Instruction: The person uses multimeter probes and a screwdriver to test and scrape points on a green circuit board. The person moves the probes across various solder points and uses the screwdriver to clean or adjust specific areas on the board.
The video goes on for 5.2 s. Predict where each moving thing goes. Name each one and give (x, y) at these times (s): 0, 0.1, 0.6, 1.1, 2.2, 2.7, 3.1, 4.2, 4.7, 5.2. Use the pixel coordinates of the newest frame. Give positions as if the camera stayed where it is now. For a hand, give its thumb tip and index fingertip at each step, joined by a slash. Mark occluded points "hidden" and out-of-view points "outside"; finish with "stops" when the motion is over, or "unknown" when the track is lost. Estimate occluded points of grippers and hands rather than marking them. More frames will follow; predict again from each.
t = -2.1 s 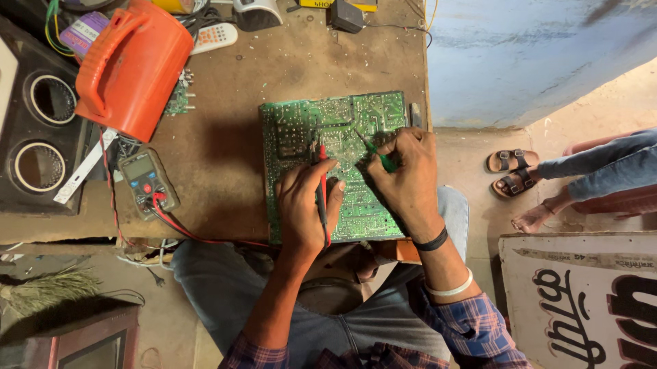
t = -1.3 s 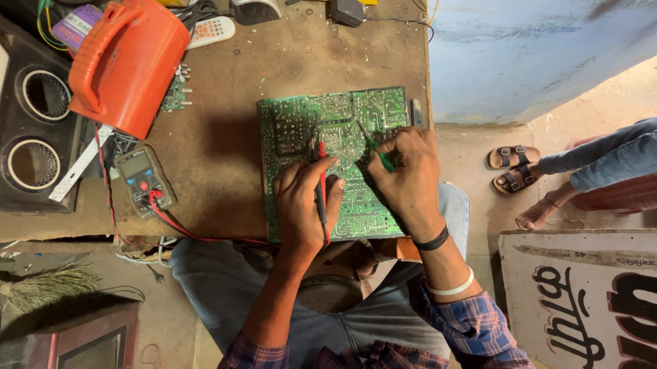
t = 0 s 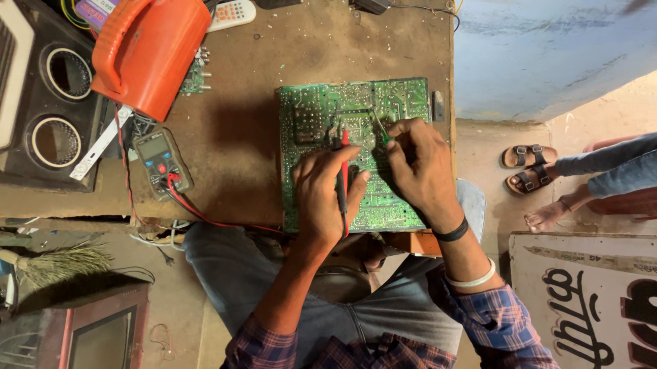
red and black multimeter probes: (343, 172) (351, 168) (347, 151) (342, 150) (357, 159) (359, 164) (363, 165) (357, 149) stops
green-handled screwdriver: (385, 134) (378, 135) (363, 136) (362, 127) (371, 129) (377, 142) (382, 144) (395, 149) (394, 141) (392, 138)
left hand: (367, 172)/(357, 148) (376, 169)/(366, 146) (360, 150)/(361, 130) (349, 149)/(354, 131) (373, 160)/(371, 139) (376, 170)/(375, 150) (382, 181)/(380, 157) (372, 164)/(371, 138) stops
right hand: (393, 143)/(396, 135) (389, 144)/(387, 139) (422, 137)/(413, 123) (425, 140)/(415, 125) (421, 137)/(413, 123) (380, 157)/(378, 137) (390, 157)/(383, 135) (390, 152)/(393, 137) (394, 144)/(393, 133) (395, 144)/(394, 133)

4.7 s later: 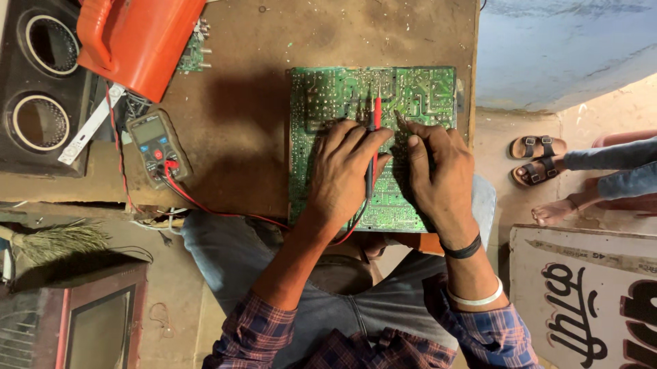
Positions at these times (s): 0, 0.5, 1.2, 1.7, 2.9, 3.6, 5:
green-handled screwdriver: (413, 135) (410, 133) (406, 131) (418, 123) (413, 104) (411, 102) (420, 106)
right hand: (413, 139)/(412, 127) (413, 139)/(412, 127) (409, 136)/(408, 122) (423, 124)/(422, 109) (417, 108)/(409, 98) (417, 102)/(413, 97) (418, 109)/(412, 103)

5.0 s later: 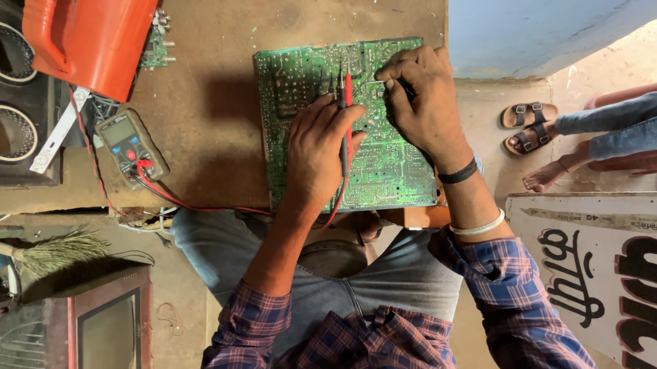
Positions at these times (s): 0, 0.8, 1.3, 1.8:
red and black multimeter probes: (346, 118) (342, 120) (341, 133) (343, 130)
right hand: (392, 85)/(385, 79) (386, 79)/(380, 78) (391, 88)/(386, 76) (383, 105)/(387, 85)

